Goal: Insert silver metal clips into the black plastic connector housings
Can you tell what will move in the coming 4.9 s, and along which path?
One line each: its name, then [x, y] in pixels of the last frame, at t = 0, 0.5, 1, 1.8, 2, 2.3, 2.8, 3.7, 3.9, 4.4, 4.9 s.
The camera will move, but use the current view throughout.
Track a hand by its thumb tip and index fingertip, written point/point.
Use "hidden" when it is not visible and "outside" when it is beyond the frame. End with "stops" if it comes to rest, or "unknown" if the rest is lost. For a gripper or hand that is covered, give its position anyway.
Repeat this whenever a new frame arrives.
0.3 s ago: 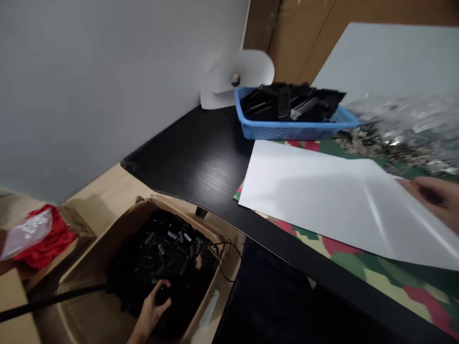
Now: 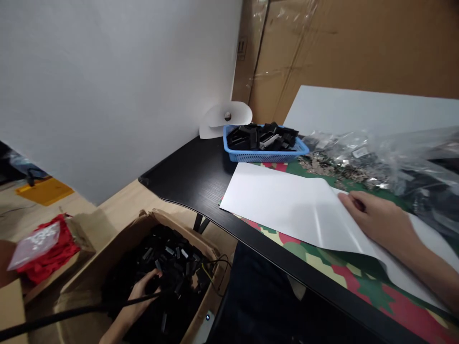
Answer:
handful of black connector housings: [153, 285] [213, 210] [291, 113] [268, 117] hidden hidden hidden hidden hidden hidden hidden
right hand: [340, 193]/[358, 210] [346, 194]/[349, 207] [343, 193]/[343, 204] [341, 193]/[341, 204] stops

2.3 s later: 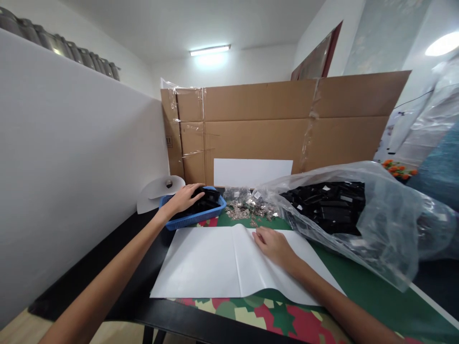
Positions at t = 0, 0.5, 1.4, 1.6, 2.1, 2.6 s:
left hand: [205, 196]/[207, 186] [193, 190]/[192, 187] [205, 229]/[201, 227] [205, 229]/[201, 225] [212, 221]/[204, 224] [227, 201]/[227, 197]

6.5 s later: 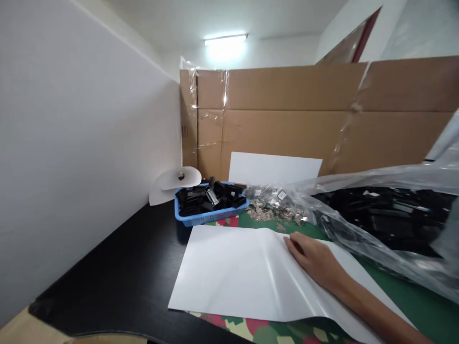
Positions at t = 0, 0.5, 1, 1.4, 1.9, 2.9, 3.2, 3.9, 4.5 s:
handful of black connector housings: hidden [178, 216] [216, 168] [211, 180] [214, 187] [216, 185] hidden hidden hidden
right hand: [287, 239]/[295, 252] [247, 205]/[235, 191] [226, 162]/[223, 165] [230, 180]/[228, 181] [226, 181]/[224, 180] [227, 177]/[229, 182] [229, 176]/[232, 184] [233, 171]/[235, 180] [250, 183]/[249, 190]

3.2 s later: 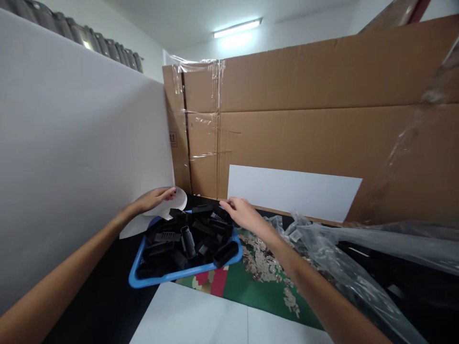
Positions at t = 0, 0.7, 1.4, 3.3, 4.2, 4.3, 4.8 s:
large creased white label sheet: [244, 325] [244, 325] [244, 325] [244, 325] outside outside outside
black plastic connector housing: hidden hidden hidden hidden [245, 268] [248, 271] [276, 282]
right hand: [221, 202]/[224, 212] [225, 197]/[228, 208] [244, 224]/[242, 234] outside [254, 326]/[257, 338] [256, 332]/[258, 339] outside

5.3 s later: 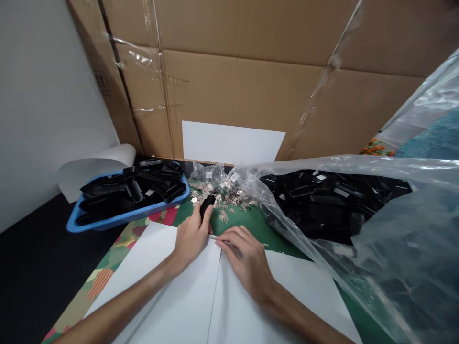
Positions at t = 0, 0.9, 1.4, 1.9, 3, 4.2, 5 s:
large creased white label sheet: [213, 294] [206, 271] stops
black plastic connector housing: [207, 205] [217, 238] [217, 242] [219, 243] [219, 244] [213, 246] [212, 251]
small white sticker label: [214, 238] [233, 227] [222, 238] [219, 243] [219, 243] hidden hidden
small silver metal clip: hidden hidden hidden hidden [242, 207] [230, 245] [228, 245]
left hand: [212, 207]/[209, 212] [215, 244]/[219, 234] [216, 250]/[215, 241] [216, 251]/[215, 243] [212, 250]/[221, 238] [216, 253]/[212, 241] [214, 260]/[206, 250]
right hand: [221, 240]/[217, 244] [237, 231]/[234, 225] [224, 242]/[221, 235] [220, 244]/[218, 237] [243, 208]/[242, 206] [236, 251]/[230, 245] [236, 251]/[229, 246]

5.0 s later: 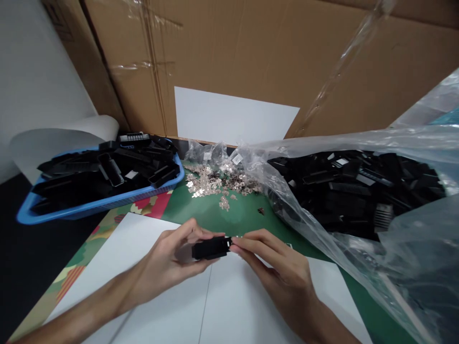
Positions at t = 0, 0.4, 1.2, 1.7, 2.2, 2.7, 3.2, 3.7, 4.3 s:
black plastic connector housing: [211, 248] [211, 247] [214, 253] [212, 255] [207, 246] [200, 230] [204, 236] [201, 231] [205, 250]
small silver metal clip: hidden hidden hidden hidden hidden [222, 201] [227, 218] [227, 225] [226, 235]
left hand: [213, 259]/[203, 248] [213, 257]/[197, 251] [212, 263]/[216, 250] [211, 264]/[237, 256] [216, 247]/[227, 239] [209, 238]/[211, 220] [212, 231]/[194, 228] [213, 234]/[216, 229] [209, 252]/[211, 244]
right hand: [240, 249]/[233, 245] [241, 251]/[229, 246] [230, 262]/[225, 243] [231, 269]/[225, 247] [235, 255]/[223, 231] [227, 222]/[222, 200] [235, 218]/[227, 218] [237, 220]/[233, 224] [228, 233]/[231, 248]

